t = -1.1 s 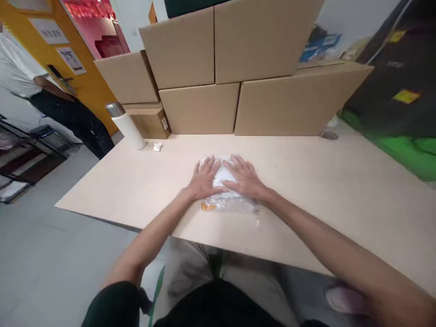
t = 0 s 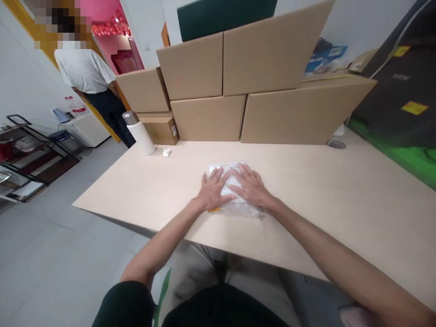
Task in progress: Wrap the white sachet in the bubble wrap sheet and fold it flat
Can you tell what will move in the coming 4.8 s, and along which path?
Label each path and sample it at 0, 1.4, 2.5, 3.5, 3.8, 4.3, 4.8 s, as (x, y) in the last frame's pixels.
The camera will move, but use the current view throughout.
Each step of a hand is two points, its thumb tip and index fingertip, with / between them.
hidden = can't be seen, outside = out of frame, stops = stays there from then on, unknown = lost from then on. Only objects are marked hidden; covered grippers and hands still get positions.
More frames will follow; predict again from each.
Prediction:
clear bubble wrap sheet: (232, 191) (235, 190) (229, 178) (221, 173) (229, 174) stops
white sachet with yellow print: (227, 183) (228, 181) (200, 175) (203, 177) (203, 177) (222, 178) (205, 179)
left hand: (236, 200)/(229, 174) (240, 208)/(235, 181) (193, 177)/(199, 177) (171, 182)/(156, 169) (167, 191)/(163, 179) (209, 181)/(203, 190) (190, 182)/(186, 188)
right hand: (229, 187)/(230, 171) (253, 173)/(252, 169) (252, 170)/(250, 172) (257, 173)/(268, 181) (276, 172)/(281, 177) (277, 175)/(280, 181) (277, 176)/(282, 182)

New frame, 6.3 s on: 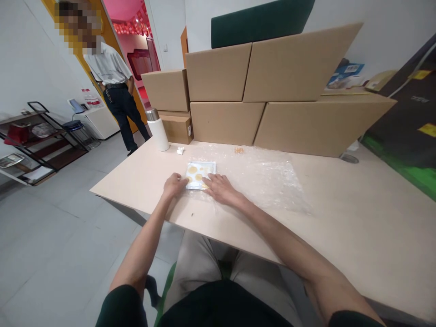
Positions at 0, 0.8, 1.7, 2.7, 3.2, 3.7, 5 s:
clear bubble wrap sheet: (240, 178) (241, 177) (244, 179) (255, 174) (256, 171) (275, 173) (252, 187)
white sachet with yellow print: (200, 176) (200, 174) (202, 175) (235, 177) (241, 175) (272, 180) (248, 183)
left hand: (187, 179)/(181, 178) (183, 176)/(183, 182) (185, 174)/(185, 182) (250, 195)/(249, 186) (235, 168)/(229, 159) (293, 194)/(292, 183) unknown
right hand: (205, 190)/(202, 180) (207, 187)/(202, 178) (204, 192)/(193, 182) (252, 177)/(245, 177) (252, 169)/(243, 176) (297, 181)/(292, 181) (258, 171)/(258, 164)

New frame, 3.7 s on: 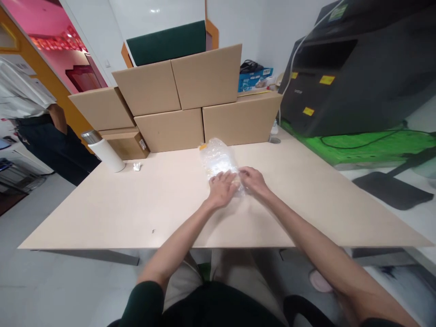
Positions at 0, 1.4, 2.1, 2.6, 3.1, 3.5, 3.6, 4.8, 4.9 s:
clear bubble wrap sheet: (222, 170) (208, 188) (208, 191) (207, 190) (208, 191) (208, 189) (207, 189) (209, 187) (209, 186)
white sachet with yellow print: (221, 176) (204, 184) (204, 186) (203, 185) (204, 185) (205, 185) (205, 185) (207, 182) (207, 181)
right hand: (239, 172)/(236, 173) (209, 172)/(209, 165) (202, 185)/(202, 173) (206, 202)/(203, 178) (209, 205)/(202, 179) (214, 203)/(205, 178) (217, 202)/(207, 178) (221, 175)/(223, 171) (220, 175)/(223, 172)

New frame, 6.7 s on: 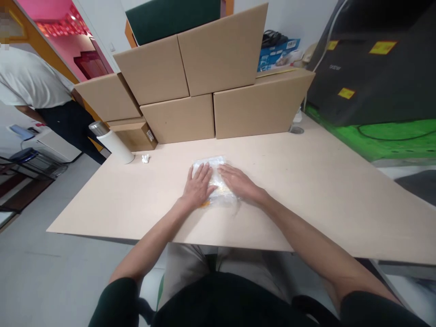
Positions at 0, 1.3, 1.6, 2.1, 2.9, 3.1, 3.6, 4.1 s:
clear bubble wrap sheet: (215, 183) (216, 173) (202, 169) (207, 174) (217, 189) (215, 188) (209, 186) (215, 189)
white sachet with yellow print: (211, 178) (199, 178) (182, 174) (183, 181) (193, 184) (189, 184) (197, 190) (199, 191)
left hand: (216, 187)/(214, 170) (190, 168)/(198, 164) (156, 175)/(169, 165) (158, 192)/(168, 180) (196, 206)/(194, 196) (182, 199)/(184, 198) (131, 208)/(130, 206) (178, 193)/(177, 201)
right hand: (222, 177)/(214, 171) (226, 167)/(228, 163) (236, 154)/(239, 152) (239, 152)/(240, 150) (243, 156)/(247, 155) (243, 155)/(250, 154) (254, 155)/(260, 156) (254, 158)/(260, 158)

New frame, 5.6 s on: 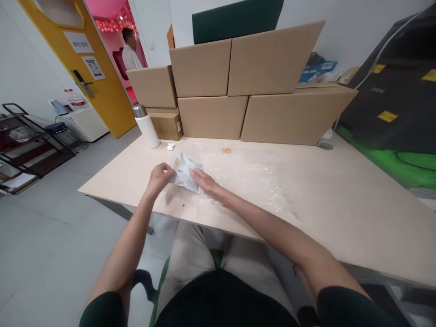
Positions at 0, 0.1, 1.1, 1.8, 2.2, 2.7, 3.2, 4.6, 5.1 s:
clear bubble wrap sheet: (228, 178) (229, 178) (236, 175) (253, 176) (255, 174) (256, 190) (239, 179) stops
white sachet with yellow print: (187, 174) (188, 171) (215, 177) (247, 174) (248, 176) (248, 183) (234, 173) stops
right hand: (187, 171)/(185, 174) (192, 167)/(187, 171) (223, 162)/(218, 168) (270, 166)/(272, 168) (251, 160)/(254, 159) (258, 158)/(255, 156) (238, 162)/(240, 153) (246, 193)/(240, 160) (242, 191)/(241, 161)

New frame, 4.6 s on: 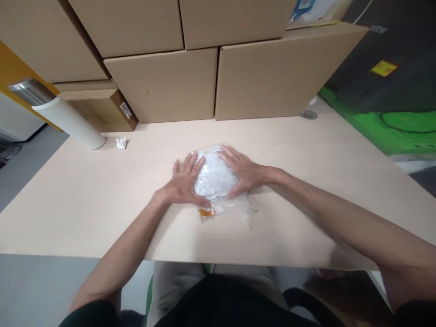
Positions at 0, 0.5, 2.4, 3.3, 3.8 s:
clear bubble wrap sheet: (218, 181) (219, 179) (205, 176) (214, 175) (203, 180)
white sachet with yellow print: (214, 174) (214, 171) (199, 172) (190, 185) (187, 184)
left hand: (209, 206)/(205, 158) (209, 190)/(198, 152) (182, 158)/(172, 143) (198, 217)/(188, 183) (115, 214)/(110, 210)
right hand: (228, 197)/(216, 152) (223, 195)/(217, 153) (220, 157)/(212, 158) (247, 153)/(243, 142) (254, 156)/(250, 148)

